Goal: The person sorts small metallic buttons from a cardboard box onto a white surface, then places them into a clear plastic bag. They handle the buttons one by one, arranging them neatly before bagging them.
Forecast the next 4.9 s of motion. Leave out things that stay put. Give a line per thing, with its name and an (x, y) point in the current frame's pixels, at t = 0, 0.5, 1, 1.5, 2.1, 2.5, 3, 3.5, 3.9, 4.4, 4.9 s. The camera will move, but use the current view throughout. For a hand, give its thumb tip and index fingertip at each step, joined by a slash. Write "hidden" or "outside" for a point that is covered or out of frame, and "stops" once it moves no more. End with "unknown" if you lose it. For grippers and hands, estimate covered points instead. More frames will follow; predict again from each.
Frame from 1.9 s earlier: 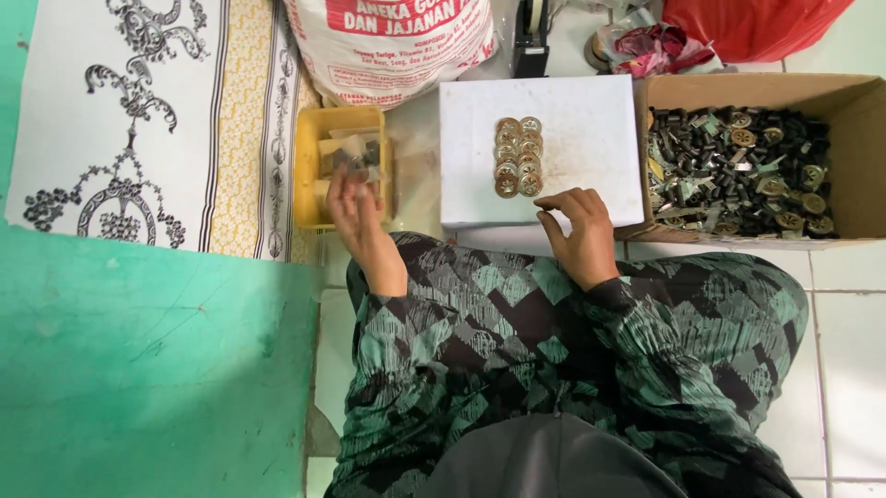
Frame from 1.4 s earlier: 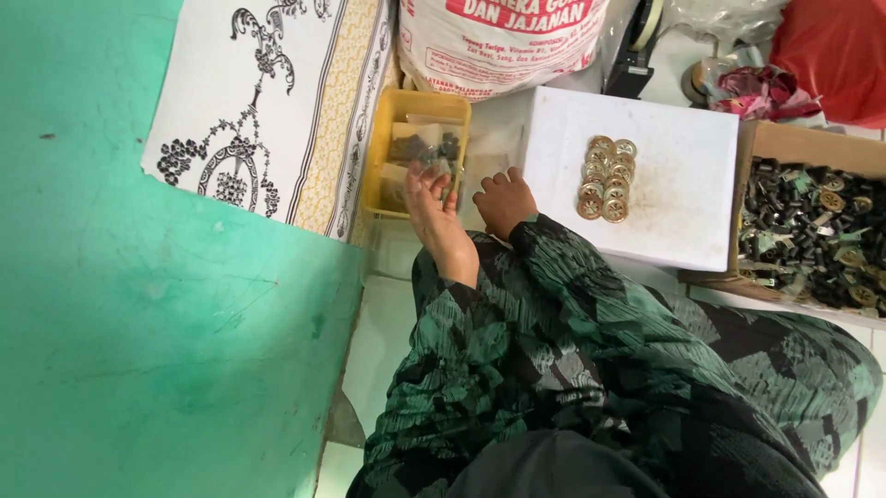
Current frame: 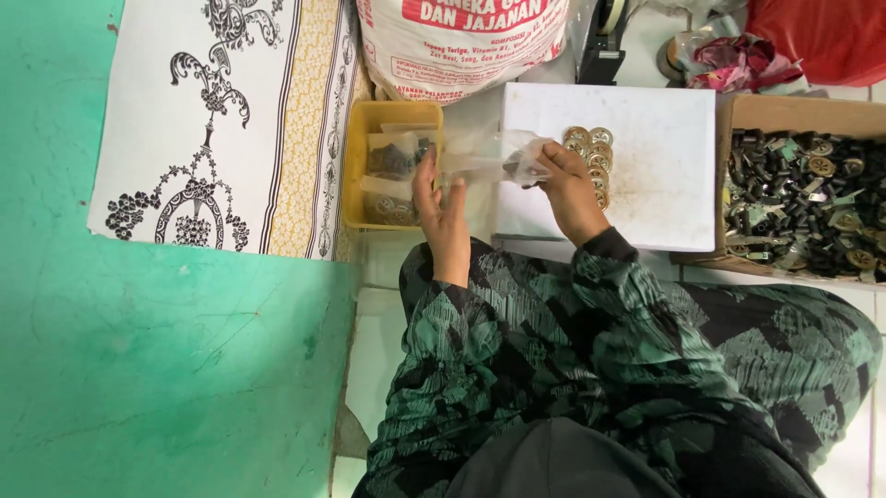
clear plastic bag: (491, 160) (614, 312) (629, 388) (637, 445) (682, 333) (599, 292) (588, 275) (590, 262) (598, 273) (596, 286) (598, 279)
left hand: (459, 174)/(432, 147) (577, 294)/(565, 287) (581, 370)/(574, 366) (563, 486)/(561, 455) (610, 277)/(622, 266) (543, 258)/(549, 227) (610, 276)/(583, 260) (577, 245)/(573, 244) (582, 258)/(587, 265) (591, 265)/(594, 279) (587, 260)/(597, 262)
right hand: (534, 151)/(524, 161) (683, 297)/(647, 286) (746, 349)/(703, 334) (742, 398)/(728, 395) (781, 355)/(769, 364) (666, 293)/(668, 298) (604, 241)/(595, 262) (633, 236)/(607, 249) (632, 240)/(617, 254) (601, 275)/(610, 257) (594, 292)/(618, 275)

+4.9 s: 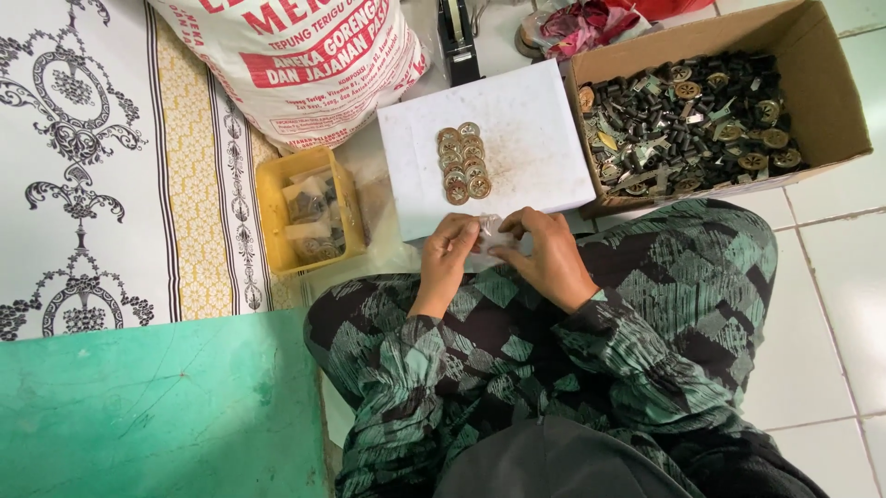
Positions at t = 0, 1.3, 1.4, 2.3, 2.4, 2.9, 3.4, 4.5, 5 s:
clear plastic bag: (491, 238) (570, 361) (555, 362) (521, 295) (540, 281) (496, 243) (464, 235) (450, 224) (387, 185)
left hand: (474, 224)/(487, 223) (519, 269)/(519, 273) (500, 262)/(509, 269) (541, 334)/(524, 249) (520, 309)/(518, 278) (451, 251)/(442, 235) (480, 240)/(450, 180) (465, 213)/(429, 178) (414, 168)/(357, 148)
right hand: (494, 251)/(506, 228) (543, 264)/(542, 254) (540, 280)/(539, 250) (571, 233)/(560, 248) (596, 224)/(584, 234) (559, 221)/(552, 200) (473, 234)/(456, 207) (457, 202)/(430, 195) (478, 181)/(466, 160)

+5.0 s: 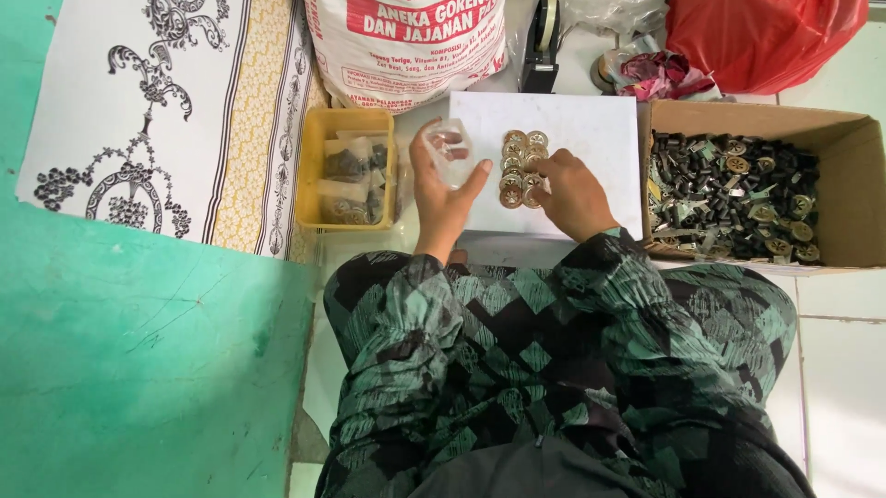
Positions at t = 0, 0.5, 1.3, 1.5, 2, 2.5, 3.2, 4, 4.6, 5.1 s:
clear plastic bag: (454, 169) (457, 179) (486, 208) (478, 201) (477, 202) (478, 203) (503, 222) (501, 175) (484, 176) (487, 167)
round brass buttons: (533, 196) (536, 191) (510, 237) (502, 250) (496, 248) (495, 247) (497, 256) hidden hidden hidden
left hand: (490, 161)/(436, 121) (475, 167)/(457, 116) (504, 205)/(496, 156) (485, 185)/(476, 143) (485, 188)/(477, 143) (485, 188)/(478, 139) (516, 213)/(516, 161) (507, 205)/(506, 173) (468, 171)/(464, 139) (458, 154)/(466, 150)
right hand: (538, 193)/(532, 169) (534, 203)/(539, 176) (507, 143)/(496, 130) (537, 169)/(534, 153) (518, 214)/(521, 180) (519, 213)/(520, 186) (509, 176)/(510, 171) (499, 147)/(506, 143) (485, 167)/(480, 140) (540, 202)/(551, 184)

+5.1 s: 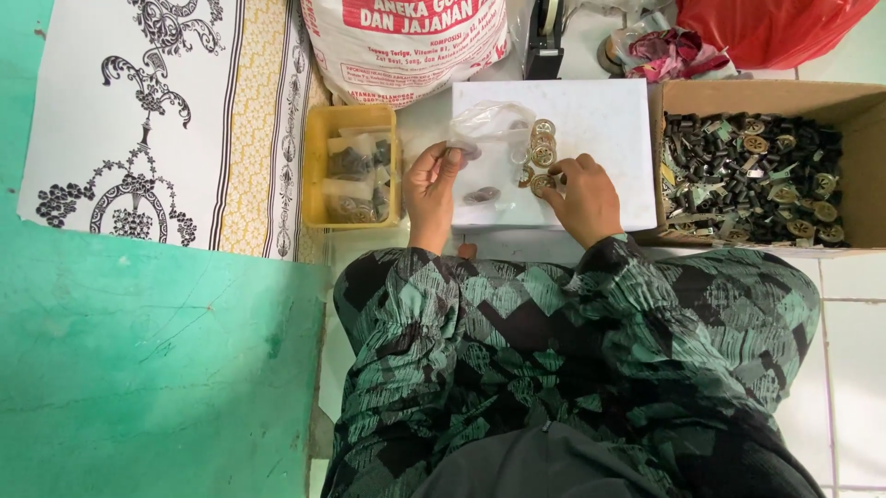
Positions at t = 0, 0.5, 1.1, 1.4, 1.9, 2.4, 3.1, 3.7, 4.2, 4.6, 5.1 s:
clear plastic bag: (490, 159) (491, 160) (501, 166) (489, 169) (505, 144) (505, 160) (514, 172) (502, 167) (496, 151) stops
round brass buttons: (541, 184) (533, 175) (559, 109) (506, 147) (523, 188) hidden hidden hidden hidden hidden hidden
round brass buttons: (543, 133) (543, 133) (543, 133) hidden hidden hidden (559, 150) (520, 135) hidden hidden hidden
left hand: (459, 147)/(468, 143) (455, 152)/(461, 144) (470, 167)/(468, 150) (463, 160)/(465, 150) (452, 156)/(449, 123) (477, 166)/(479, 156) (485, 161)/(491, 156) (477, 167)/(480, 157) (474, 163)/(471, 141) (470, 161)/(475, 149) (468, 156)/(474, 147)
right hand: (544, 192)/(554, 172) (530, 184)/(531, 157) (564, 113)/(575, 92) (506, 142)/(508, 137) (521, 119)/(529, 118) (542, 114)/(537, 101) (553, 166)/(559, 142) (525, 138)/(529, 122) (528, 141)/(529, 133) (515, 146)/(514, 127) (535, 162)/(525, 148)

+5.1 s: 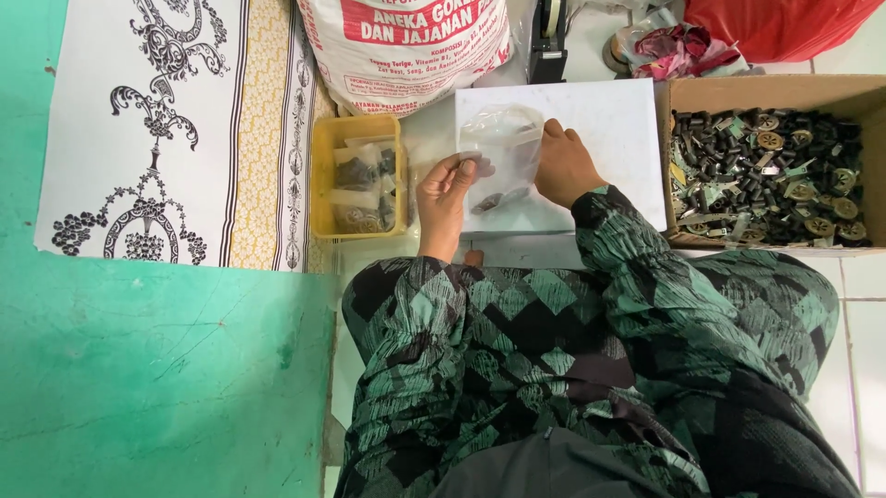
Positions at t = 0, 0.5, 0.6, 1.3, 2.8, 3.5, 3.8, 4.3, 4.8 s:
clear plastic bag: (498, 160) (502, 162) (502, 160) (502, 164) (507, 167) (500, 166) (497, 165) (543, 155) (572, 229)
left hand: (470, 162)/(476, 152) (476, 162)/(480, 154) (475, 162)/(480, 155) (476, 169)/(476, 158) (475, 164)/(480, 155) (471, 169)/(474, 157) (464, 164)/(468, 154) (527, 210)/(522, 189) (554, 223)/(507, 169)
right hand: (539, 164)/(528, 150) (545, 165)/(544, 147) (544, 165)/(547, 149) (523, 132)/(521, 110) (556, 178)/(559, 160) (526, 131)/(526, 104) (508, 212)/(517, 164) (560, 168)/(556, 173) (597, 236)/(583, 254)

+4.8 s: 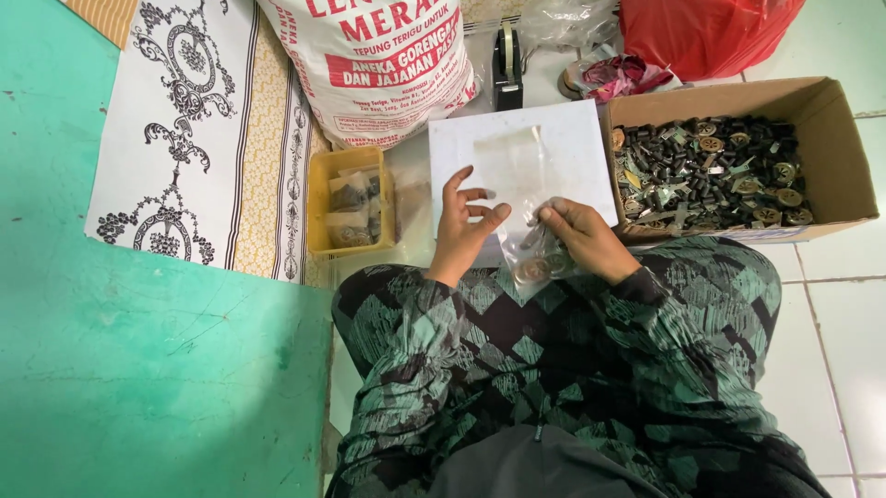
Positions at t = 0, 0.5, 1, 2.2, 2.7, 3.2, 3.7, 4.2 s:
clear plastic bag: (523, 210) (527, 279) (556, 272) (585, 179) (535, 173) (506, 161) stops
left hand: (507, 206)/(468, 170) (520, 221)/(521, 208) (433, 149)/(436, 136) (561, 268)/(551, 245) (530, 239)/(516, 207) (500, 217)/(464, 185) (493, 213)/(487, 215) (511, 238)/(513, 204)
right hand: (544, 212)/(537, 232) (549, 270)/(554, 292) (584, 270)/(582, 299) (596, 206)/(567, 219) (543, 235)/(550, 198) (529, 204)/(546, 181) (529, 215)/(534, 210) (526, 222)/(523, 199)

